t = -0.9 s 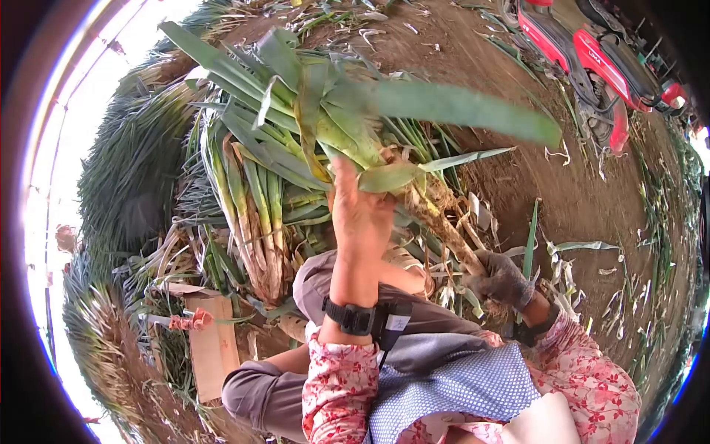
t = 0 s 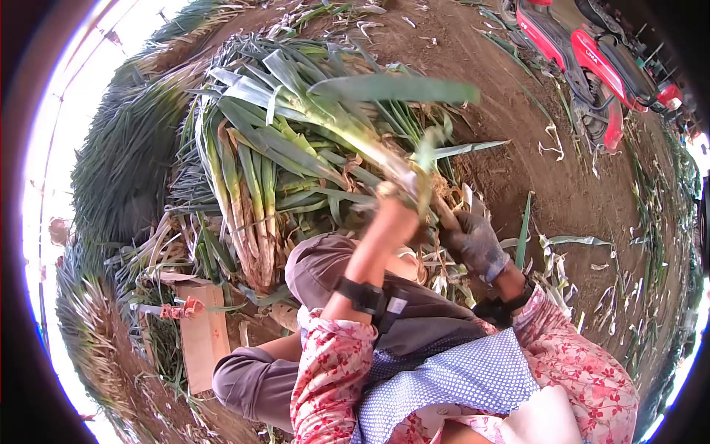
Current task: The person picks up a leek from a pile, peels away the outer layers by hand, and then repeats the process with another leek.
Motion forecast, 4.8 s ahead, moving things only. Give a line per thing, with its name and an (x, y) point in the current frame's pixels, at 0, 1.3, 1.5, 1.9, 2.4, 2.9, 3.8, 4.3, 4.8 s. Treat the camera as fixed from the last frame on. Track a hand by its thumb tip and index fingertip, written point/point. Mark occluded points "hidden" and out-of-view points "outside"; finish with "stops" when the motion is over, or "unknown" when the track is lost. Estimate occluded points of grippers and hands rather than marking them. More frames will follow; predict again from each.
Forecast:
leek with white stalk and green leaves: (366, 144) (347, 187) (350, 178) (354, 125) (350, 166) (354, 172) (349, 165) (334, 171) (329, 181)
left hand: (417, 211)/(420, 211) (339, 186)/(345, 181) (369, 193)/(377, 191) (399, 214)/(397, 213) (367, 183)/(368, 185) (370, 186)/(369, 192) (432, 218)/(435, 219) (353, 183)/(363, 184) (323, 183)/(336, 181)
right hand: (445, 235)/(441, 229) (456, 281)/(458, 265) (453, 284)/(448, 277) (453, 234)/(444, 241) (433, 258)/(438, 241) (435, 257)/(441, 242) (421, 230)/(415, 218) (402, 222)/(407, 202) (502, 292)/(496, 282)

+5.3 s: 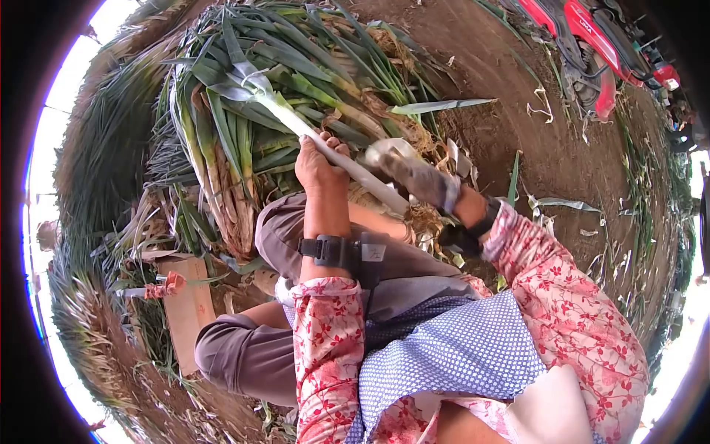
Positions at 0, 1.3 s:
leek with white stalk and green leaves: (304, 131) (324, 112)
left hand: (301, 136)/(315, 132) (349, 122)/(350, 125)
right hand: (395, 170)/(388, 174) (389, 187)/(392, 189)

